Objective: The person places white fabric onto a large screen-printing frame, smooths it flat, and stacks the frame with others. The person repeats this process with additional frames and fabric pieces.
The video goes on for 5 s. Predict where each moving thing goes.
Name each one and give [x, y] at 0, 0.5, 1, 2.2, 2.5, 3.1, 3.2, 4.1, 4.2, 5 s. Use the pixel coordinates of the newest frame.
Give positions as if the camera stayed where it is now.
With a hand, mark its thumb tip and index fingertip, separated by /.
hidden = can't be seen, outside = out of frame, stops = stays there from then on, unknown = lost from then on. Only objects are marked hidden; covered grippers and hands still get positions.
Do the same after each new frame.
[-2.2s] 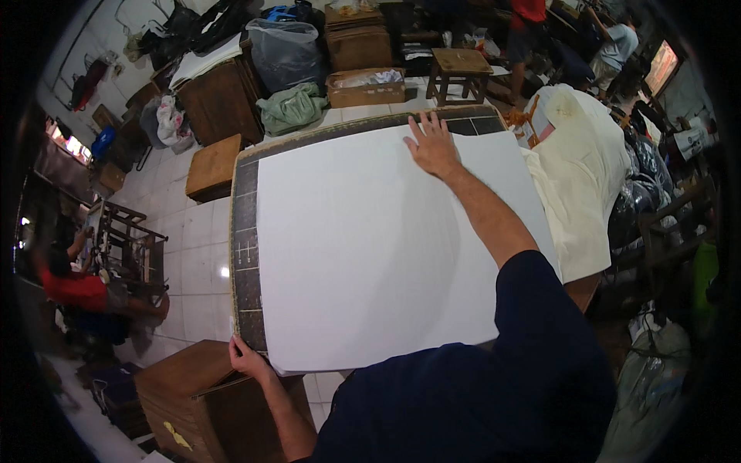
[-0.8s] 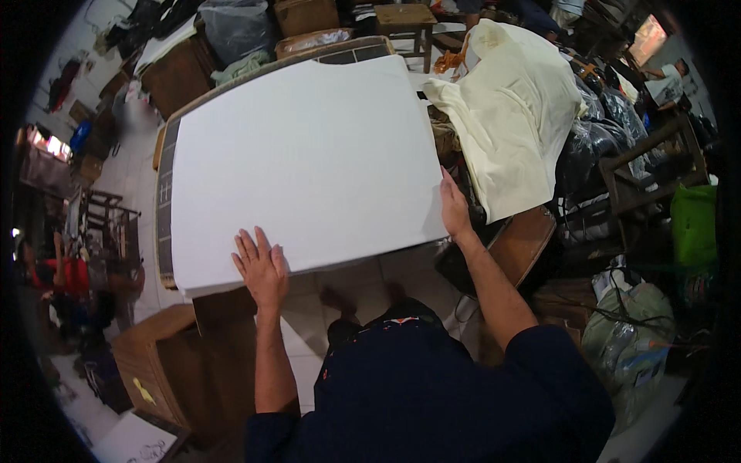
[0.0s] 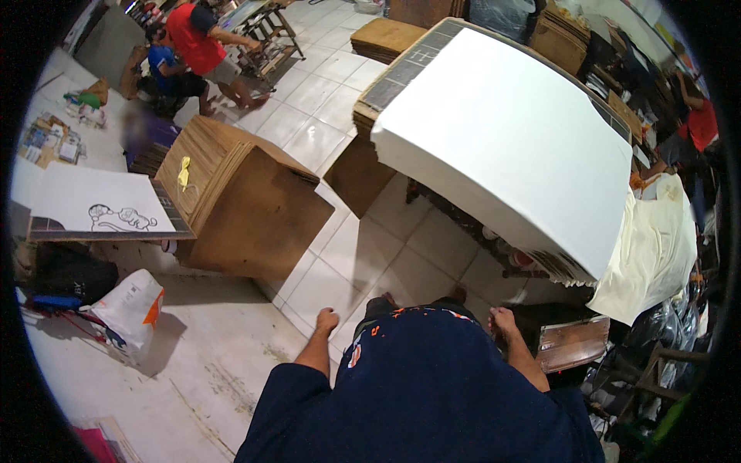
black grid-lined printing board: [358, 176] [358, 176] [365, 134] [378, 53] [407, 30] [448, 49] [448, 63] [563, 113] [541, 89] [498, 129]
left hand: [331, 317]/[331, 307] [323, 239]/[339, 242] [326, 195]/[330, 191] [294, 113]/[302, 127] [328, 120]/[350, 130] [320, 94]/[344, 97] [312, 92]/[335, 95] [373, 120]/[381, 117] [391, 139]/[403, 141] [362, 93]/[364, 98]
right hand: [491, 308]/[489, 313] [429, 260]/[430, 263] [348, 189]/[354, 188] [590, 112]/[603, 99] [498, 140]/[533, 117] [555, 247]/[521, 200] [601, 278]/[588, 227] [572, 300]/[583, 276] [559, 287]/[574, 265] [610, 359]/[609, 347]

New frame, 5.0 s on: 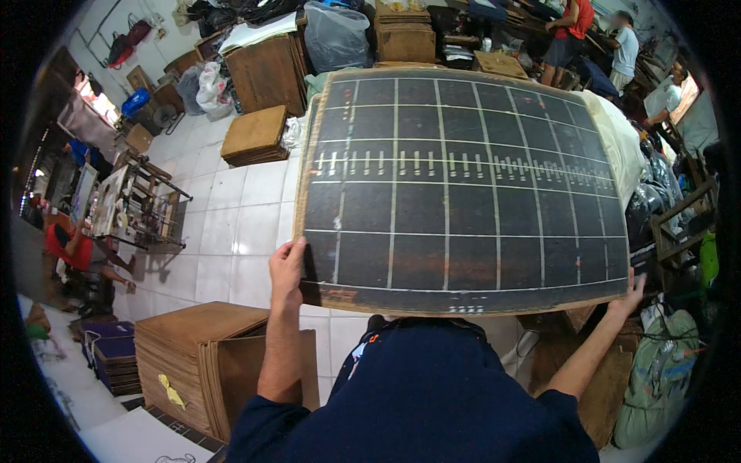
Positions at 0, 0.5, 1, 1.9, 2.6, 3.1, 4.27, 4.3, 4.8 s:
black grid-lined printing board: [463, 191] [446, 183] [448, 184] [449, 184] [440, 186] [453, 188] [480, 178] stops
white fabric shirt panel: [621, 145] [621, 145] [621, 145] [621, 145] [621, 145] [621, 145] [618, 183] stops
left hand: [302, 236]/[305, 239] [286, 241]/[277, 237] [283, 252]/[281, 245] [276, 263]/[287, 268] [284, 261]/[287, 263] [274, 267]/[270, 273] [527, 222]/[525, 197] stops
right hand: [643, 276]/[634, 267] [592, 242]/[594, 238] [588, 243]/[591, 238] [592, 246]/[591, 243] [593, 240]/[590, 236] [587, 242]/[587, 240] [577, 254]/[578, 251] [576, 253]/[578, 250] [576, 247]/[576, 249]

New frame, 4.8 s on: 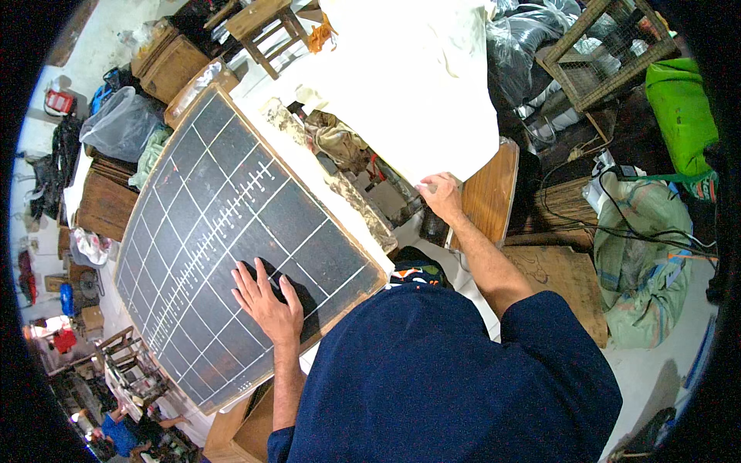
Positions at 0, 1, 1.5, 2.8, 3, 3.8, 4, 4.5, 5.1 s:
white fabric shirt panel: [417, 87] [414, 43] [208, 52] [137, 234] [114, 269] [91, 191] [133, 208] [183, 223] [183, 253]
left hand: [280, 280]/[257, 261] [372, 109]/[372, 97] unknown
right hand: [424, 186]/[427, 185] [494, 59]/[470, 51] outside/[477, 1] [353, 25]/[352, 22] outside outside [249, 70]/[248, 72] [289, 104]/[303, 107] [356, 122]/[368, 131]

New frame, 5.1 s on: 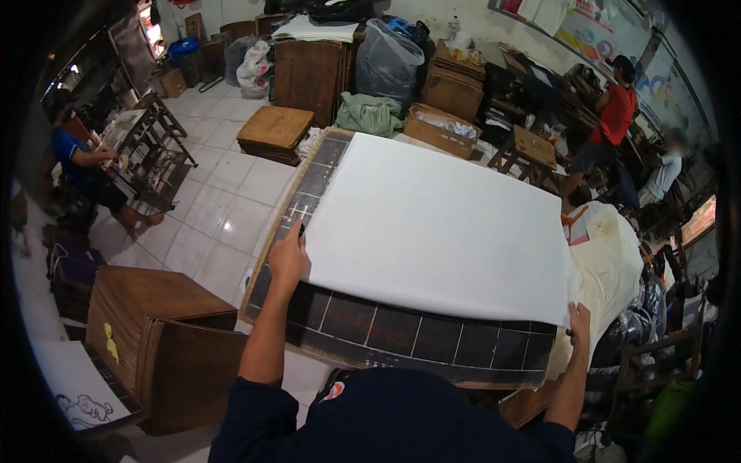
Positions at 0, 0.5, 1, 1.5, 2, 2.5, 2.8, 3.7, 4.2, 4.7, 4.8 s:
white fabric shirt panel: [440, 231] [436, 252] [434, 262] [434, 268] [437, 278] [439, 280] [438, 279] [403, 271] [402, 264] [417, 266] [421, 267]
left hand: [302, 239]/[299, 222] [286, 287]/[283, 270] [275, 310]/[274, 291] [275, 319]/[272, 296] [269, 321]/[268, 298] [267, 322]/[267, 299] [269, 321]/[261, 297] [268, 333]/[245, 322] [266, 326]/[254, 318] [315, 239]/[305, 243] [310, 238]/[303, 242]
right hand: [572, 303]/[570, 312] [567, 337]/[565, 346] [562, 353]/[559, 358] [561, 358]/[557, 365] [556, 360]/[552, 362] [555, 362]/[550, 365] [550, 364]/[546, 367] [365, 172]/[373, 149] [284, 320]/[271, 291] [446, 281]/[444, 266] [469, 294]/[468, 280]

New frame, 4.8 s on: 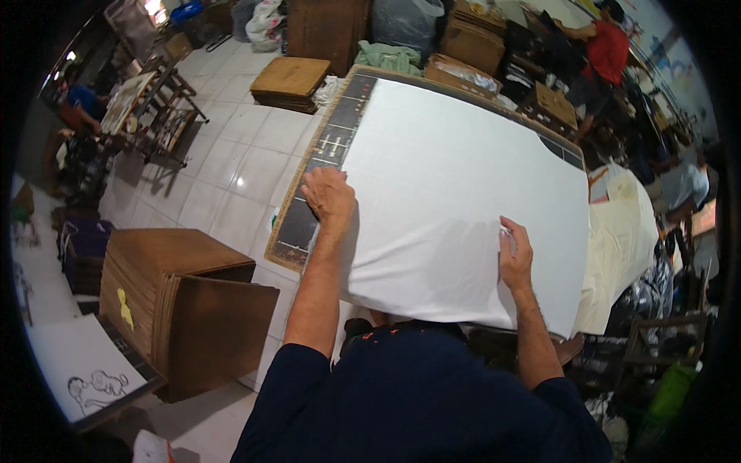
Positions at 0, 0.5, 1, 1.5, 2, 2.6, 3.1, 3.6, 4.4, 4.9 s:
white fabric shirt panel: [457, 203] [459, 213] [458, 217] [456, 217] [456, 218] [485, 225] [481, 223] [486, 222] [478, 216] [486, 224]
left hand: [340, 173]/[333, 177] [348, 145]/[336, 143] [345, 139]/[333, 134] [382, 113]/[365, 98] [424, 116]/[407, 95] [469, 308]/[489, 281] [468, 293]/[488, 278] [533, 303]/[547, 305] [518, 325]/[536, 326] [490, 272]/[513, 260]
right hand: [505, 233]/[503, 219] [523, 263]/[529, 248] [521, 264]/[529, 247] [517, 267]/[526, 249] [518, 267]/[528, 248] [556, 327]/[550, 328] [525, 324]/[519, 327] [530, 319]/[528, 321] [492, 342]/[488, 338] [566, 329]/[557, 334]

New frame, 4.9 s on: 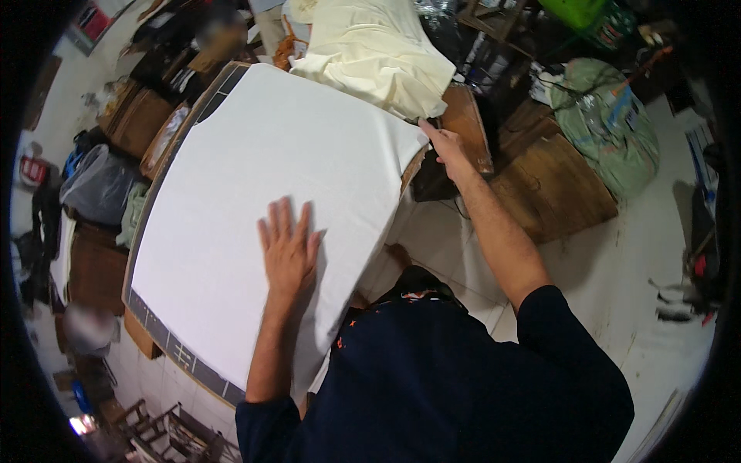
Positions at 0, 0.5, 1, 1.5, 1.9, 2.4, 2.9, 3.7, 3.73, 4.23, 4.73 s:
white fabric shirt panel: [272, 208] [250, 226] stops
left hand: [313, 233]/[305, 203] [343, 289]/[318, 271] [308, 413]/[301, 419] [430, 376]/[431, 376] [356, 397]/[354, 395] [341, 408]/[342, 408] [252, 423]/[251, 419] [231, 410]/[230, 405] [226, 408]/[225, 404] [206, 373]/[205, 369] [138, 330]/[140, 327]
right hand: [424, 127]/[427, 137] [414, 108]/[417, 104] [322, 250]/[290, 221] [278, 327]/[245, 300] [251, 378]/[218, 360] [168, 305]/[148, 278] [193, 296]/[180, 268] [160, 225]/[161, 202] [158, 223]/[160, 200] [151, 228]/[158, 211] unknown

